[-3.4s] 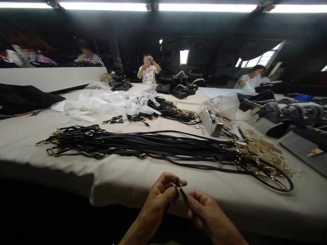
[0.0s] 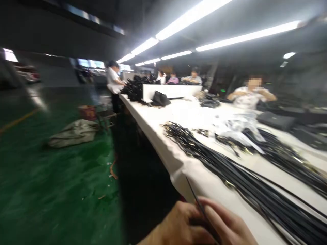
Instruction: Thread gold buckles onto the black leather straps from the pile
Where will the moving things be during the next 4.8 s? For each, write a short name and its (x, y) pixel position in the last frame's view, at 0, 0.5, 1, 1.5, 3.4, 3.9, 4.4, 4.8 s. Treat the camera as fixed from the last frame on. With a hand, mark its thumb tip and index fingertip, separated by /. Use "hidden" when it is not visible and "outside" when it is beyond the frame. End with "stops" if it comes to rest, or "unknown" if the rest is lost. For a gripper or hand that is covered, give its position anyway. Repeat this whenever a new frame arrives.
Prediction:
long black leather strap: (200, 206) (228, 227) (220, 231) (218, 231) hidden hidden outside outside
gold buckle with short black strap: hidden (211, 218) (216, 224) (215, 221) hidden hidden hidden outside
left hand: outside/(222, 237) (212, 222)/(212, 219) (214, 229)/(213, 222) (213, 226)/(212, 219) unknown
right hand: (197, 201)/(193, 196) (226, 204)/(227, 224) (221, 221)/outside (218, 217)/(232, 240) unknown

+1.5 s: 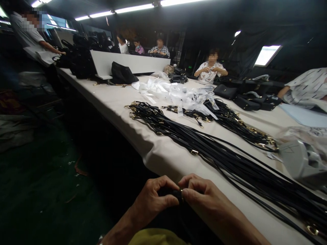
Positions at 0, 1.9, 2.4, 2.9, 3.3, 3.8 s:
long black leather strap: (183, 203) hidden hidden (210, 218) (218, 217) (216, 221)
gold buckle with short black strap: (181, 195) hidden hidden hidden (214, 212) (211, 212)

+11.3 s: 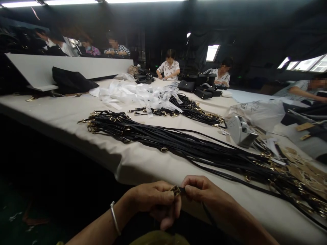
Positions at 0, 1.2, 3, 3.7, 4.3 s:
long black leather strap: (203, 206) (246, 201) (184, 187) (201, 196) (190, 201)
gold buckle with short black strap: (176, 191) (229, 214) hidden (191, 192) (186, 191)
left hand: (178, 192)/(178, 213) (232, 209)/(232, 225) unknown
right hand: (184, 188)/(182, 197) (267, 174)/(255, 170) (216, 203)/(205, 189) (197, 179)/(195, 186) (189, 189)/(201, 202)

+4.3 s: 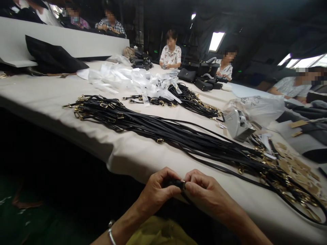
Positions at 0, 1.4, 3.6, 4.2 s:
long black leather strap: (185, 194) (174, 196) hidden hidden
left hand: (182, 189)/(180, 184) (174, 188)/(167, 194) (189, 214)/(188, 211) (185, 213)/(187, 209)
right hand: (185, 182)/(196, 196) (169, 194)/(170, 193) (191, 213)/(194, 224) (186, 202)/(191, 221)

